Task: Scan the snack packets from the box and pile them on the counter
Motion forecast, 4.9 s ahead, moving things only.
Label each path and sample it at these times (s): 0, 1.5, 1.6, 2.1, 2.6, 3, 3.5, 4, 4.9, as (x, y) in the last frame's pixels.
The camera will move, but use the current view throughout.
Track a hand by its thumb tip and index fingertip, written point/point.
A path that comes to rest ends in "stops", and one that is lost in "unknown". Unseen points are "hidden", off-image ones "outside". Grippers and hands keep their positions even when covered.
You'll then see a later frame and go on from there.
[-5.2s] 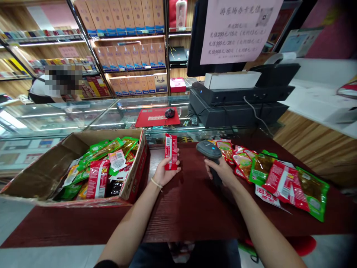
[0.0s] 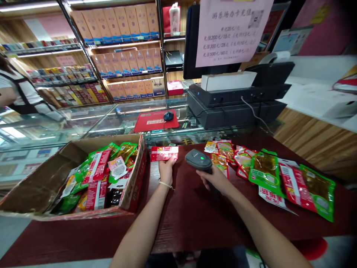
handheld barcode scanner: (201, 165) (184, 164) (184, 164) (228, 170) outside outside outside (243, 161) (198, 168)
red snack packet with white stripe: (165, 153) (124, 166) stops
red snack packet with white stripe: (296, 186) (296, 186) (296, 186) (296, 186) (296, 186) (301, 184) (276, 172) (187, 162) (173, 159)
left hand: (175, 156)/(172, 154) (102, 166)/(101, 157) (101, 166)/(104, 158) (164, 165)/(167, 158) (281, 184)/(282, 181) (309, 193)/(282, 178) (277, 177)/(269, 169) (195, 164)/(191, 162) (177, 161)/(175, 159)
right hand: (195, 170)/(200, 171) (176, 170)/(184, 170) (176, 171)/(185, 171) (220, 176)/(224, 179) outside outside outside (235, 166)/(237, 171) (195, 178)/(195, 173)

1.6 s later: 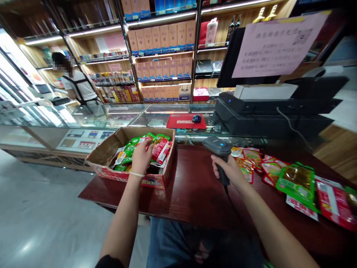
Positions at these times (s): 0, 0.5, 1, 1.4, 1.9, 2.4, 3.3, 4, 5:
handheld barcode scanner: (219, 153) (259, 165) outside outside outside (274, 162) (227, 163) (237, 157) (246, 156)
red snack packet with white stripe: (334, 203) (334, 203) (334, 203) (340, 203) (309, 183) (215, 158) (199, 155) (202, 146) (150, 147)
left hand: (153, 145)/(154, 140) (203, 150)/(204, 147) (314, 190)/(315, 189) (353, 213)/(319, 194) (311, 187)/(303, 179) (223, 159)/(218, 158) (203, 156)/(201, 156) (199, 146)/(198, 140) (185, 139)/(186, 136)
right hand: (212, 156)/(217, 159) (250, 167)/(253, 173) outside outside outside (266, 163)/(267, 170) (223, 169)/(223, 167) (231, 159)/(235, 166) (239, 158)/(242, 167)

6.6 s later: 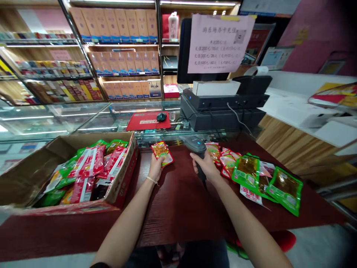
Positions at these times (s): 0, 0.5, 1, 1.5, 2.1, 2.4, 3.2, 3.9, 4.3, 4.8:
handheld barcode scanner: (196, 150) (191, 162) (194, 159) (199, 158) (193, 158) (202, 154) (277, 178) (245, 165) (229, 158) (202, 155)
small red-edged orange snack packet: (162, 154) (166, 152) (166, 154) (152, 134) (105, 162) stops
green snack packet: (247, 170) (247, 170) (247, 170) (247, 170) (247, 170) (247, 170) (247, 170) (228, 166) (183, 156) (173, 157)
left hand: (165, 156)/(162, 151) (168, 157)/(165, 153) (165, 155)/(164, 153) (148, 142)/(144, 131) (95, 155)/(99, 149) (119, 150)/(121, 145) (235, 173)/(233, 167) (228, 177)/(225, 163) (182, 159)/(182, 159) (170, 160)/(167, 150)
right hand: (192, 154)/(196, 155) (186, 167)/(191, 170) (188, 162)/(193, 165) (192, 161)/(193, 164) (187, 162)/(189, 165) (195, 156)/(198, 160) (266, 175)/(269, 183) unknown

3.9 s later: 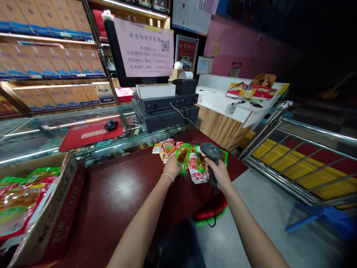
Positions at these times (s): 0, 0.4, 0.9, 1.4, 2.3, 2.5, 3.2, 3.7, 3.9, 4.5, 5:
handheld barcode scanner: (185, 153) (172, 151) (153, 156) (149, 160) (141, 168) (142, 166) (145, 163) (144, 165) (142, 167) (143, 168) (150, 159)
green snack packet: (181, 157) (139, 161) (128, 165) (130, 175) (127, 171) (129, 175) (130, 177) (128, 162) (128, 159) (128, 159) (110, 153)
left hand: (181, 167)/(178, 156) (136, 165)/(139, 165) (124, 170)/(120, 160) (119, 166)/(122, 168) (112, 166)/(114, 168) (116, 167)/(114, 165) (112, 164)/(118, 168) (115, 168)/(118, 166) (116, 166)/(119, 164) (115, 167)/(118, 165) (80, 159)/(84, 158)

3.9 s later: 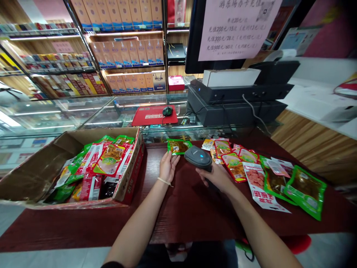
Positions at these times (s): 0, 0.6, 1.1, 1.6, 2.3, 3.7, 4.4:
handheld barcode scanner: (200, 162) (201, 163) (214, 156) (162, 150) (203, 152) (255, 164) (200, 154)
green snack packet: (180, 147) (180, 147) (175, 138) (99, 155) (96, 158) stops
white snack packet with red lettering: (260, 185) (260, 185) (260, 185) (260, 185) (260, 185) (206, 160) (167, 146)
left hand: (172, 151)/(173, 150) (171, 151)/(172, 150) (159, 138)/(159, 137) (63, 157)/(57, 151) (160, 147)/(160, 141) (195, 169)/(198, 163) (165, 152)/(160, 147)
right hand: (195, 169)/(196, 163) (196, 169)/(199, 167) (207, 158)/(207, 160) (156, 158)/(162, 161) (197, 157)/(200, 163) (246, 166)/(248, 172) (196, 159)/(199, 156)

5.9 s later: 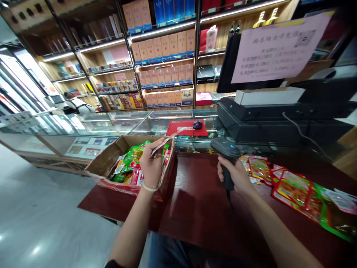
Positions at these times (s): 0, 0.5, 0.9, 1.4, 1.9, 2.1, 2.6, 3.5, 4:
handheld barcode scanner: (226, 155) (216, 157) (248, 161) (281, 169) (282, 168) (282, 168) (270, 169) (244, 175) (244, 171)
white snack packet with red lettering: (170, 139) (138, 147) hidden hidden hidden hidden hidden hidden hidden
small red-edged orange snack packet: (239, 177) (239, 177) (239, 177) (239, 177) (240, 179) (240, 181) (212, 158) (204, 156) (205, 157)
left hand: (162, 148)/(163, 144) (149, 156)/(153, 151) (200, 158)/(202, 156) (236, 170)/(228, 167) (236, 173)/(227, 168) (230, 174)/(227, 169) (208, 162)/(204, 159) stops
right hand: (218, 157)/(221, 164) (208, 160)/(212, 165) (242, 161)/(245, 169) (273, 168)/(274, 173) (274, 167)/(275, 175) (274, 167)/(274, 177) (262, 169)/(263, 176) (238, 179)/(244, 184) (239, 173)/(244, 176)

